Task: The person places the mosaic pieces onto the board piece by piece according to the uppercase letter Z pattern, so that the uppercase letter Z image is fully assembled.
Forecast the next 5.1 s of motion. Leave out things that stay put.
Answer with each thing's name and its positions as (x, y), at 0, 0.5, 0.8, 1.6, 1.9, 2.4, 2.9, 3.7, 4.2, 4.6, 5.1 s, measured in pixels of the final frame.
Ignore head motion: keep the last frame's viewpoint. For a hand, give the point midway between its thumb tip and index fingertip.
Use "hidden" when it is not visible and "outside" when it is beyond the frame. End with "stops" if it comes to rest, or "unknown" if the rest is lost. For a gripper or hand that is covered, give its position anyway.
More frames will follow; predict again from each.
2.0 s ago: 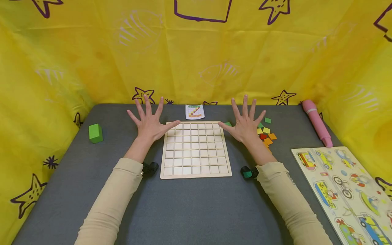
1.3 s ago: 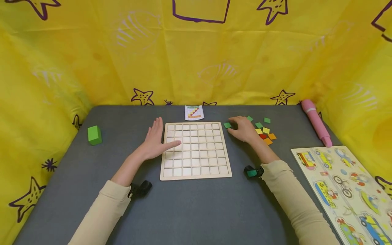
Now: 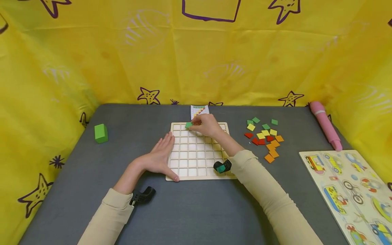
green square tile: (251, 122) (251, 122) (251, 122) (251, 122) (246, 124) (242, 123) (227, 118) (191, 126) stops
right hand: (188, 127) (183, 126) (192, 121) (252, 121) (247, 122) (242, 123) (227, 121) (192, 127) (200, 122) (235, 115) (256, 121)

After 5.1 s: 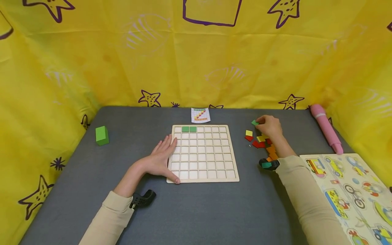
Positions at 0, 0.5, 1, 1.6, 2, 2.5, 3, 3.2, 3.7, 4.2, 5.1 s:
green square tile: (255, 122) (240, 120) (207, 126) (200, 129) stops
green square tile: (266, 129) (266, 129) (266, 129) (266, 129) (266, 129) (263, 128) (259, 126) (258, 126) (231, 124) (209, 129) (208, 129)
right hand: (256, 123) (241, 122) (207, 129) (201, 129) (212, 122) (253, 120) (259, 125) (257, 125) (231, 124) (208, 129) (239, 117)

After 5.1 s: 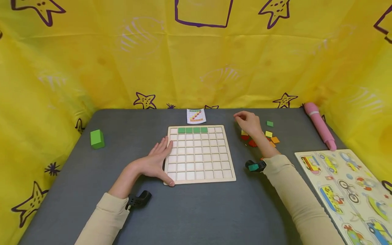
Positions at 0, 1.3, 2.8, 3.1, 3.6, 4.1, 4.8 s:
green square tile: (269, 123) (239, 120) (211, 129) stops
right hand: (234, 117) (239, 120) (209, 129) (223, 121) (244, 137) (239, 134) (236, 139)

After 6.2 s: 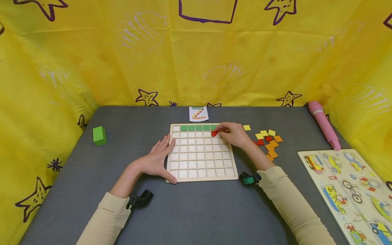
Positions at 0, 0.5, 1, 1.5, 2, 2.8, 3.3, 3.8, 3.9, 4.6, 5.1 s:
yellow square tile: (247, 127) (247, 127) (243, 128) (220, 130) (207, 134) stops
red quarter-circle tile: hidden hidden hidden hidden hidden hidden (252, 145) (245, 144) (245, 144) (223, 138) (208, 140)
right hand: (216, 132) (243, 126) (243, 128) (221, 134) (208, 136) (229, 136) (249, 146) (246, 146) (244, 145) (220, 141) (205, 141)

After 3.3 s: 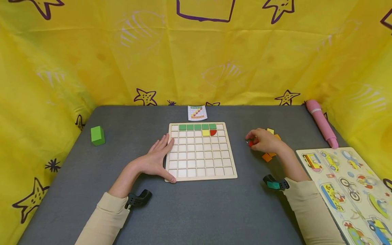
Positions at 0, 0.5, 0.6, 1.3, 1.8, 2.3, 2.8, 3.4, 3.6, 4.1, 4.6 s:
red quarter-circle tile: (251, 144) (244, 143) (243, 143) (222, 137) (207, 139) stops
yellow square tile: (258, 135) (258, 135) (258, 135) (258, 135) (258, 135) (258, 135) (258, 135) (254, 134) (248, 135) (241, 134) (216, 134)
right hand: (248, 145) (244, 145) (243, 144) (219, 140) (204, 140) (207, 139) (227, 133) (251, 135) (246, 136) (240, 135) (217, 137)

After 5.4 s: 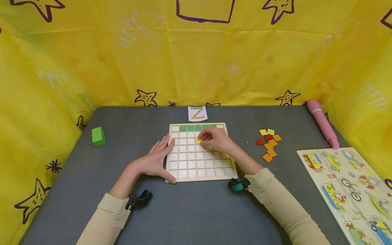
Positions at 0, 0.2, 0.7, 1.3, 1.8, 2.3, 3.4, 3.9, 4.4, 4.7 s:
red quarter-circle tile: (260, 142) (260, 142) (260, 142) (256, 140) (253, 139) (245, 137) (225, 136) (203, 145) (199, 147) (199, 147)
right hand: (198, 142) (198, 141) (211, 137) (251, 136) (253, 140) (247, 136) (222, 138) (199, 148) stops

